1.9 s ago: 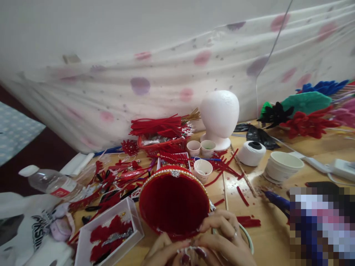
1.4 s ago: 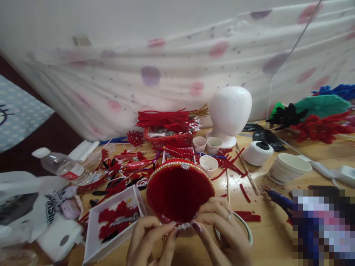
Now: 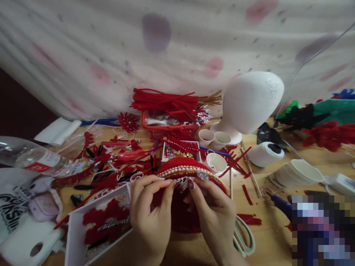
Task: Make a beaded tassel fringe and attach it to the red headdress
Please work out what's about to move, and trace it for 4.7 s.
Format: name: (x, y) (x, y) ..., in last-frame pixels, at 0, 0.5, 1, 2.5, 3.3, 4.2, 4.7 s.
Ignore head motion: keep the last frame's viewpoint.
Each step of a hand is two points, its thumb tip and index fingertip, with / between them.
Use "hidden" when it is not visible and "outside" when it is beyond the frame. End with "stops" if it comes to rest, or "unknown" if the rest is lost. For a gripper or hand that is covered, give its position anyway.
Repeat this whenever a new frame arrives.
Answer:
red pearl-trimmed headdress: (184, 194) (186, 195) (186, 195) (194, 199) (192, 196) (202, 170) (235, 172)
beaded tassel fringe: (183, 184) (184, 181) (182, 180) (191, 182) (192, 181) (197, 213) outside
left hand: (168, 181)/(171, 184) (170, 177)/(171, 178) (170, 174)/(168, 176) (178, 179)/(181, 174) (190, 177)/(190, 178) (194, 209)/(187, 208) unknown
right hand: (190, 183)/(188, 184) (191, 181)/(188, 180) (192, 178)/(189, 174) (200, 178)/(195, 182) (197, 176)/(191, 177) (239, 202)/(234, 189) (318, 226)/(296, 172)

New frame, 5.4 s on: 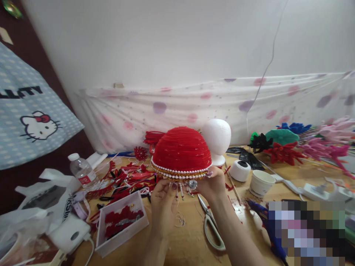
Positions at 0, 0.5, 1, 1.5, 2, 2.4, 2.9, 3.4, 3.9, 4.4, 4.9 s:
red pearl-trimmed headdress: (181, 152) (183, 152) (184, 149) (180, 155) (177, 174) (176, 182) (177, 185) stops
beaded tassel fringe: (180, 188) (182, 186) (180, 183) (179, 183) (171, 192) (179, 205) (188, 214) (182, 216) (183, 212) (179, 212) (184, 216)
left hand: (177, 184)/(175, 183) (180, 181)/(170, 164) (175, 176)/(169, 161) (172, 175)/(169, 170) (166, 187)/(165, 185) (173, 194)/(169, 194) unknown
right hand: (207, 174)/(196, 152) (209, 173)/(199, 150) (209, 172)/(198, 148) (203, 173)/(194, 155) (198, 172)/(195, 172) (199, 176)/(191, 180) (192, 207)/(187, 218) (188, 211)/(185, 214) (188, 206)/(185, 209) (210, 215)/(205, 215) (193, 211)/(192, 219)

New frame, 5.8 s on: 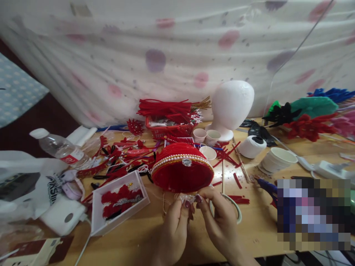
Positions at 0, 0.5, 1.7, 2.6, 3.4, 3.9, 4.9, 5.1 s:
red pearl-trimmed headdress: (182, 168) (182, 168) (180, 169) (181, 190) (181, 190) (180, 181) (181, 180) (179, 184)
beaded tassel fringe: (188, 199) (177, 173) (174, 166) (177, 164) (176, 165) (179, 173) (184, 182) (184, 180)
left hand: (187, 202)/(194, 208) (178, 168)/(182, 180) (177, 164)/(180, 174) (178, 161)/(181, 171) (178, 164)/(181, 172) (178, 172)/(187, 178) (181, 184)/(192, 189) (181, 181)/(191, 186)
right hand: (200, 197)/(198, 206) (204, 195)/(198, 193) (202, 176)/(200, 159) (204, 166)/(196, 159) (206, 170)/(199, 164) (209, 174)/(206, 170) (213, 176)/(212, 174) (211, 176)/(209, 173)

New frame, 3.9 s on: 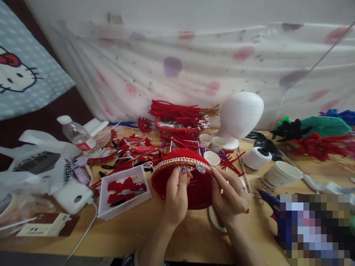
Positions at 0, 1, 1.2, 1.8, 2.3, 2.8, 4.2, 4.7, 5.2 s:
red pearl-trimmed headdress: (184, 178) (185, 178) (183, 181) (180, 185) stops
beaded tassel fringe: (185, 170) (188, 178) (189, 177) (182, 173) (183, 172) (182, 169) (184, 161) stops
left hand: (185, 168)/(191, 176) (186, 180)/(195, 186) (187, 177)/(195, 184) (181, 171)/(188, 182) (184, 169)/(189, 180) (183, 168)/(187, 177) (186, 161)/(188, 170) stops
right hand: (213, 175)/(211, 170) (217, 178)/(217, 174) (215, 177)/(214, 173) (210, 176)/(206, 170) (209, 176)/(204, 170) (208, 176)/(203, 169) (207, 167)/(199, 159) stops

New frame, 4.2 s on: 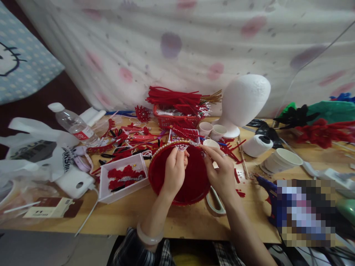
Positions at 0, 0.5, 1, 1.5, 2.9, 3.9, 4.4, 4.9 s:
red pearl-trimmed headdress: (180, 173) (180, 173) (179, 173) (180, 172) (179, 173) (178, 175) (182, 162) (188, 154)
beaded tassel fringe: (182, 149) (181, 149) (180, 150) (182, 148) (181, 148) (177, 151) (179, 161) (182, 163)
left hand: (184, 148)/(186, 157) (184, 149)/(185, 158) (182, 149)/(184, 157) (184, 146)/(187, 156) (182, 147)/(184, 155) (179, 152)/(181, 159) (178, 160)/(184, 169) (178, 158)/(181, 160)
right hand: (206, 154)/(197, 146) (205, 154)/(196, 146) (205, 154)/(196, 145) (205, 153)/(196, 145) (204, 154)/(196, 145) (202, 159)/(195, 150) (211, 165)/(207, 159) (223, 161)/(217, 157)

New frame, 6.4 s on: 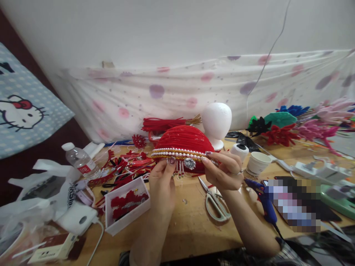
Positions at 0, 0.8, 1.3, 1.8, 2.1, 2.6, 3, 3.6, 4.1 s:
red pearl-trimmed headdress: (184, 149) (187, 143) (183, 157) (180, 169) (179, 164) (179, 153) stops
beaded tassel fringe: (179, 167) (173, 174) (168, 173) (173, 180) (181, 181) (179, 180) (181, 181) (181, 183) (180, 177)
left hand: (177, 158)/(177, 159) (177, 161)/(169, 152) (167, 165)/(166, 163) (172, 172)/(171, 174) (180, 175)/(177, 174) (179, 175)/(176, 176) (180, 177)/(169, 174) (179, 175)/(167, 175) (179, 172)/(169, 176)
right hand: (210, 159)/(198, 163) (208, 164)/(197, 167) (197, 165)/(186, 164) (202, 175)/(195, 184) (198, 163)/(198, 164) (200, 164)/(197, 157) (202, 165)/(198, 158) stops

